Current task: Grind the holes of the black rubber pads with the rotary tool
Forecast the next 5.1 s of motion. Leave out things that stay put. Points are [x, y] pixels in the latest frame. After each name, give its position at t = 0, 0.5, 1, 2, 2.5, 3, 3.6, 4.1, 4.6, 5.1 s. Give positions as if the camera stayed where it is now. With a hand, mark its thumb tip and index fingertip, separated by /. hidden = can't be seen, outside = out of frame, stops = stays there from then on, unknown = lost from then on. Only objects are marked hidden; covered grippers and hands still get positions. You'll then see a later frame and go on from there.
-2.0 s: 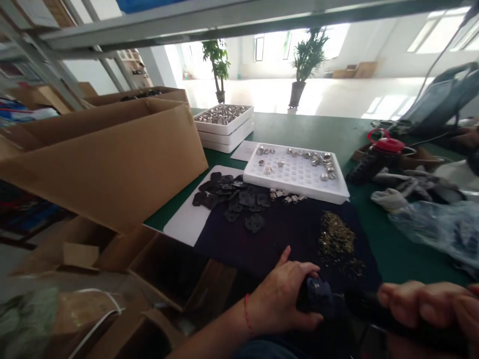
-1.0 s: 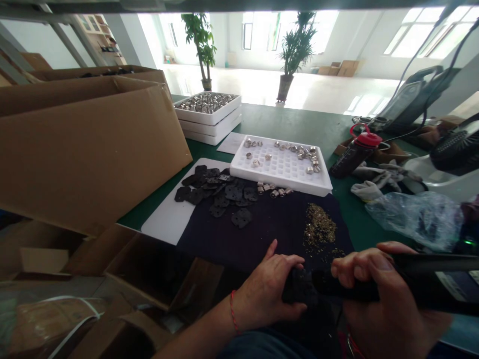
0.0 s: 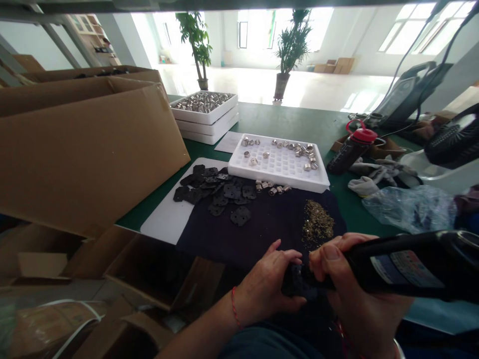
black rotary tool: [385, 265] [440, 281] [427, 262] [414, 279] [404, 280] [400, 278] [397, 276] [395, 274] [384, 255] [379, 249]
left hand: [304, 308]/[303, 259] [300, 301]/[302, 257] [296, 300]/[301, 257] [303, 302]/[305, 265] [304, 304]/[303, 257] stops
right hand: [321, 241]/[333, 253] [424, 254]/[453, 252] [388, 234]/[403, 238] [396, 256]/[422, 255] [382, 256]/[406, 253] [373, 253]/[392, 249] [371, 252]/[395, 251] [365, 250]/[385, 245] [327, 230]/[347, 238] [324, 224]/[342, 236]

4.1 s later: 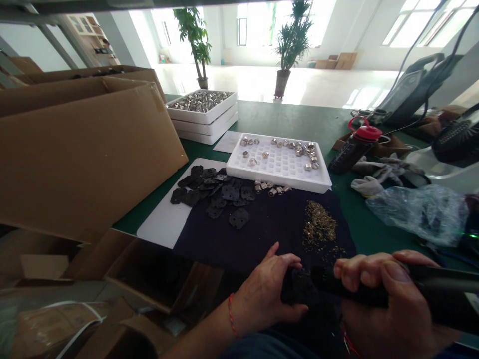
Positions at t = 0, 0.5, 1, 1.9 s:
black rotary tool: [404, 287] [392, 268] [387, 261] [381, 252]
right hand: [370, 260]/[393, 255] [328, 238]/[351, 247] [325, 232]/[345, 245] [450, 281]/[334, 236]

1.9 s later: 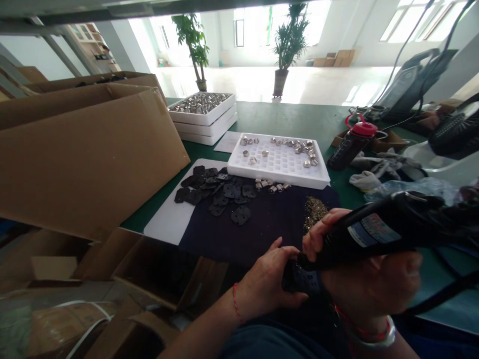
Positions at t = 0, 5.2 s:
black rotary tool: [367, 233] [396, 272]
left hand: [308, 305]/[304, 257] [294, 240]/[292, 245]
right hand: [420, 251]/[327, 224] [423, 245]/[387, 248]

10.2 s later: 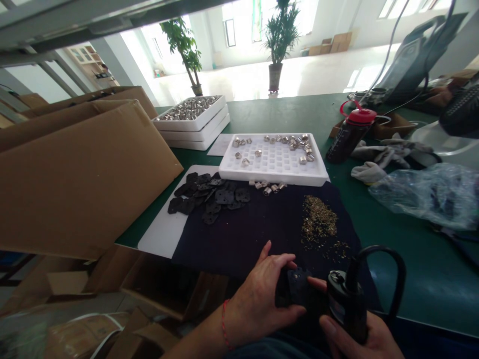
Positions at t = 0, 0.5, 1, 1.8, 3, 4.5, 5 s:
black rotary tool: hidden hidden hidden outside [476, 277] [407, 282] [392, 275]
left hand: [302, 312]/[298, 259] [299, 311]/[298, 258] [294, 308]/[298, 260] [291, 304]/[299, 262] [294, 306]/[299, 261] [303, 313]/[302, 263] [303, 311]/[303, 266]

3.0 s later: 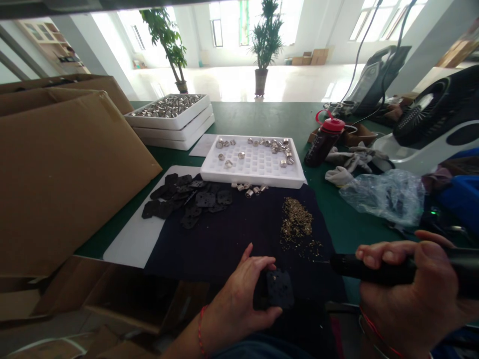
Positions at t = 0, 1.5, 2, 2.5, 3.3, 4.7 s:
black rotary tool: [415, 268] [363, 279] [351, 273] [384, 273] [426, 273] [363, 278]
left hand: [272, 307]/[277, 262] [280, 312]/[280, 264] [280, 311]/[281, 267] [274, 307]/[278, 263] [272, 306]/[278, 266] [283, 314]/[280, 267]
right hand: [412, 247]/[422, 240] [317, 247]/[334, 257] [292, 243]/[307, 256] unknown

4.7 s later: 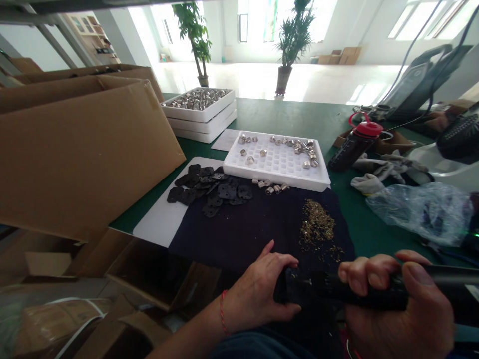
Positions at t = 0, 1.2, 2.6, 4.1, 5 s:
black rotary tool: [404, 288] [475, 305] [415, 294] [379, 261] hidden
black square rubber pad: [299, 285] [298, 286] [298, 284] [300, 285] [271, 264]
left hand: [298, 312]/[299, 267] [295, 307]/[298, 267] [299, 313]/[298, 260] [301, 315]/[299, 263] [287, 302]/[280, 248]
right hand: [397, 260]/[397, 260] outside [408, 272]/[411, 271] [314, 234]/[329, 246] unknown

